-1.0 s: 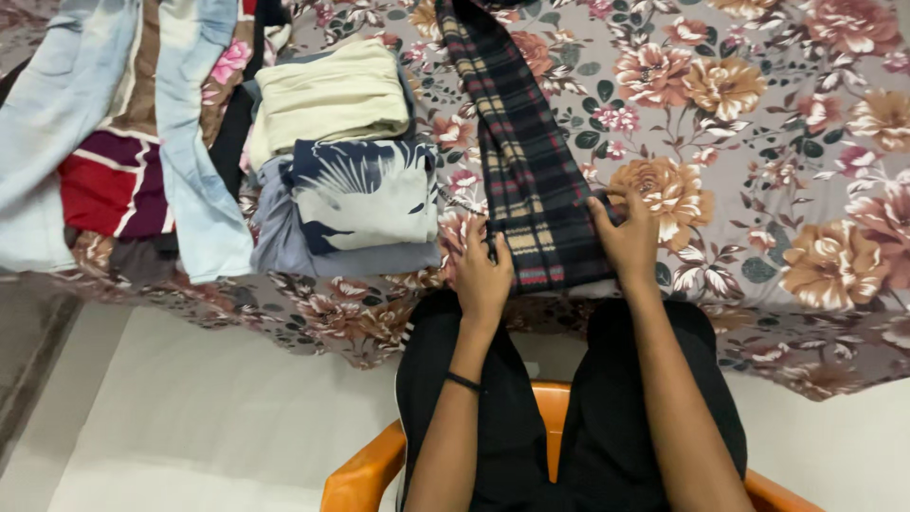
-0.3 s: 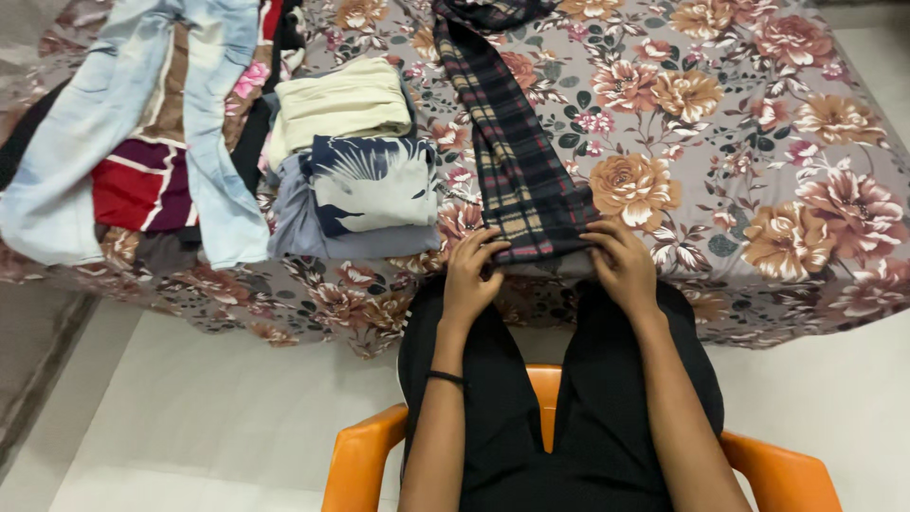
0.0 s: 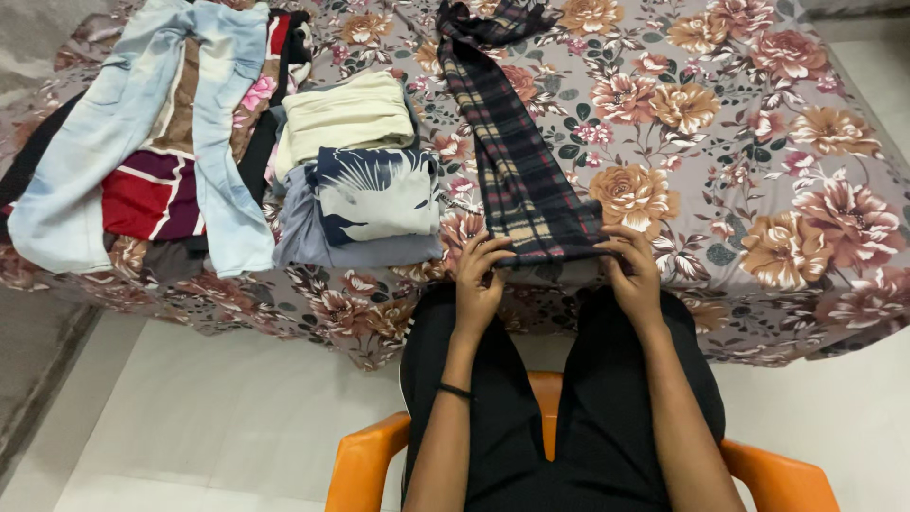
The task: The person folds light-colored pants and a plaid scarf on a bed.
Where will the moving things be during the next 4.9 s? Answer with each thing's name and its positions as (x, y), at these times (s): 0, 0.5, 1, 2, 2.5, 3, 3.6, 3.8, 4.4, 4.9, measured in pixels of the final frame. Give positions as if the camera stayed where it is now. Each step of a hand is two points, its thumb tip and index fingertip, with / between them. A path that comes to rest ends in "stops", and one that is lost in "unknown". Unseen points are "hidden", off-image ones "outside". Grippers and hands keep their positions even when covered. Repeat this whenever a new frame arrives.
dark plaid scarf: (520, 159) (521, 166) (519, 173) (522, 163) (532, 172) (529, 180) (524, 176) stops
left hand: (510, 266)/(510, 257) (509, 271)/(515, 264) (490, 223)/(480, 221) (507, 260)/(504, 248) (504, 259)/(511, 254) (491, 246)/(485, 229) (480, 259)/(477, 231) (484, 266)/(482, 239) (483, 255)/(479, 210) (494, 248)/(486, 207)
right hand: (604, 258)/(598, 246) (621, 257)/(620, 251) (574, 199)/(581, 194) (599, 251)/(590, 232) (613, 241)/(607, 237) (604, 224)/(602, 221) (601, 233)/(598, 223) (606, 247)/(597, 218) (606, 244)/(601, 204) (597, 239)/(596, 197)

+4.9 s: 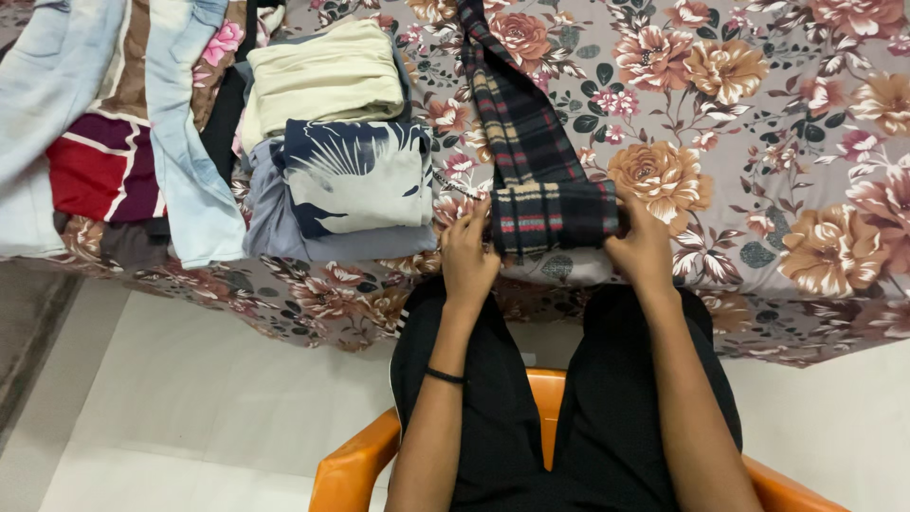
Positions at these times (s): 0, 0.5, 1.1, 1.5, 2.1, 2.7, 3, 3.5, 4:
left hand: (494, 241)/(486, 196) (474, 243)/(473, 223) (488, 183)/(475, 165) (485, 181)/(480, 179) (487, 176)/(470, 161) (483, 179)/(479, 169) (476, 190)/(476, 183) (549, 252)/(520, 225) (531, 250)/(516, 221)
right hand: (611, 235)/(614, 187) (621, 234)/(638, 215) (572, 156)/(585, 137) (578, 138)/(584, 136) (582, 138)/(585, 133) (582, 139)/(584, 131) (613, 154)/(598, 158) (580, 238)/(591, 228) (588, 242)/(586, 229)

